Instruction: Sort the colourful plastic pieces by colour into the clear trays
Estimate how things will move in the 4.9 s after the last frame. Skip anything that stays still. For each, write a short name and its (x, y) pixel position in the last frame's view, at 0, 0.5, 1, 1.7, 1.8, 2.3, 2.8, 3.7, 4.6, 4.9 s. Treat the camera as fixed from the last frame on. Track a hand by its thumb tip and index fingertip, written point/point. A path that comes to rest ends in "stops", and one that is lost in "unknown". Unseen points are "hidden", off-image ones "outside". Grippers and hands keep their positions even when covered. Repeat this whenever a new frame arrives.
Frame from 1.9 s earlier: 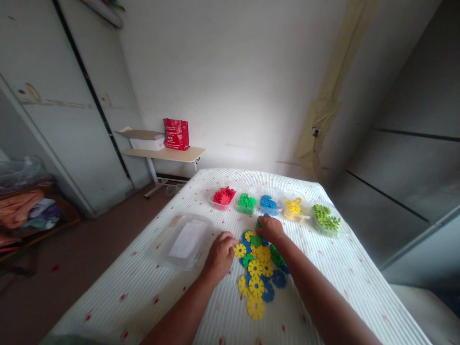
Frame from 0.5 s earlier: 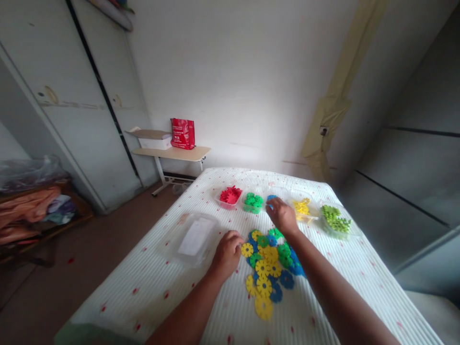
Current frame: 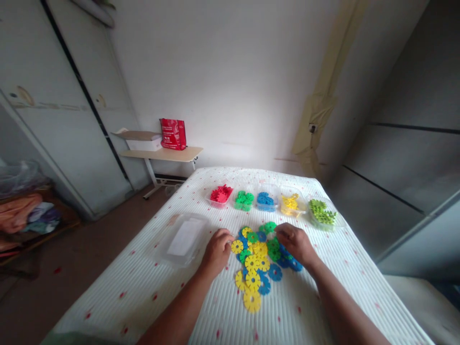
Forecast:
yellow flower-shaped disc: (262, 248) (261, 247) (260, 247) (271, 233) (273, 232) (292, 199) hidden hidden hidden hidden

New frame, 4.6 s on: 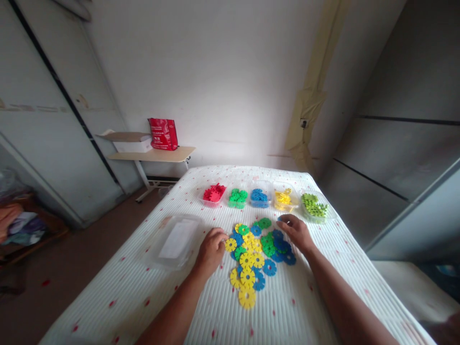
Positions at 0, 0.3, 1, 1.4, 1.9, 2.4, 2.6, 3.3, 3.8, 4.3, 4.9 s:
blue flower-shaped disc: (256, 230) (256, 230) (256, 230) (282, 197) (285, 208) stops
green flower-shaped disc: hidden hidden hidden (258, 226) (258, 226) (258, 226) (258, 226) (261, 225) (259, 226) (259, 227) (249, 218)
left hand: (220, 243)/(229, 240) (220, 243)/(229, 241) (220, 243)/(229, 240) (219, 243)/(229, 240) (220, 244)/(229, 239) (241, 234)/(249, 230) (241, 233)/(249, 230) (260, 232)/(261, 224) (254, 231)/(259, 223) (256, 231)/(259, 226) (245, 219)/(250, 215)
right hand: (278, 221)/(278, 220) (261, 234)/(255, 224) (257, 234)/(256, 228) (280, 199)/(281, 192) (280, 219)/(280, 223) (283, 222)/(282, 224) stops

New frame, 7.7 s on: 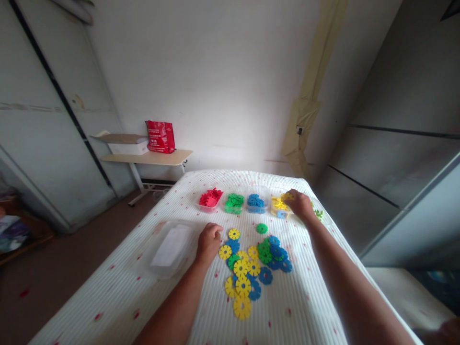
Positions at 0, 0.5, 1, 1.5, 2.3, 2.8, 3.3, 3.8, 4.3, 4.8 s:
blue flower-shaped disc: (281, 214) (281, 214) (272, 221) (260, 230) hidden hidden hidden hidden hidden hidden
right hand: (287, 201)/(286, 196) (285, 211)/(283, 206) unknown

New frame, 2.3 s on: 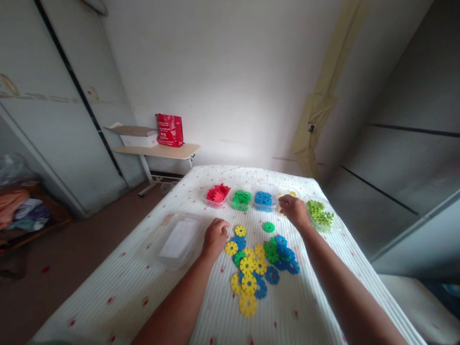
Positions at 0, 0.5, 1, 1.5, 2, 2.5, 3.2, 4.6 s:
right hand: (281, 203)/(277, 203) (287, 227)/(282, 227) (269, 227)/(272, 225) (268, 226)/(266, 230) (255, 192)/(251, 189) (285, 227)/(281, 229) (285, 230)/(282, 231) (295, 238)/(289, 234)

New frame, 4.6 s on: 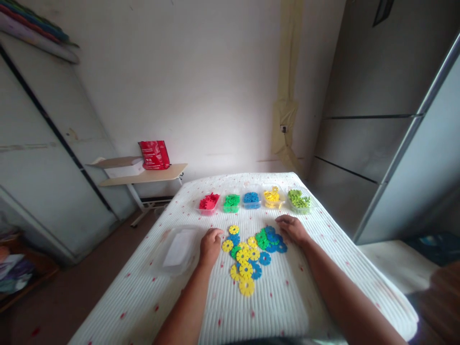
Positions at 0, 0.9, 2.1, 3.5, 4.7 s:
left hand: (216, 238)/(224, 234) (216, 234)/(223, 232) (216, 235)/(222, 233) (234, 232)/(231, 229) (228, 251)/(228, 242)
right hand: (280, 224)/(276, 222) (270, 231)/(269, 228) (278, 242)/(273, 236) (272, 222)/(270, 224) (273, 222)/(270, 223)

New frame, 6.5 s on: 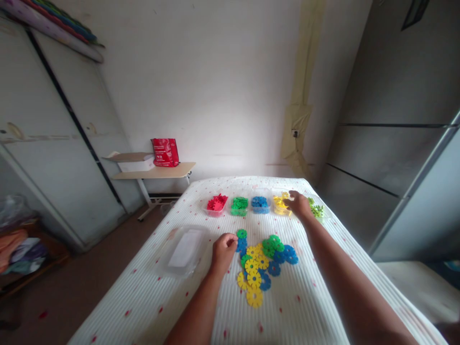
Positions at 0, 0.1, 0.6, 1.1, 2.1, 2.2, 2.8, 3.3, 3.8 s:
green flower-shaped disc: (275, 240) (275, 240) (275, 240) (275, 242) (276, 239) (276, 239) (274, 235) (243, 197) hidden
right hand: (286, 201)/(286, 195) (288, 206)/(286, 202) (287, 234)/(283, 233) (281, 252)/(274, 240) (278, 245)/(272, 238) (277, 245)/(273, 237) (274, 244)/(273, 235) (242, 203)/(242, 192) (279, 227)/(275, 225)

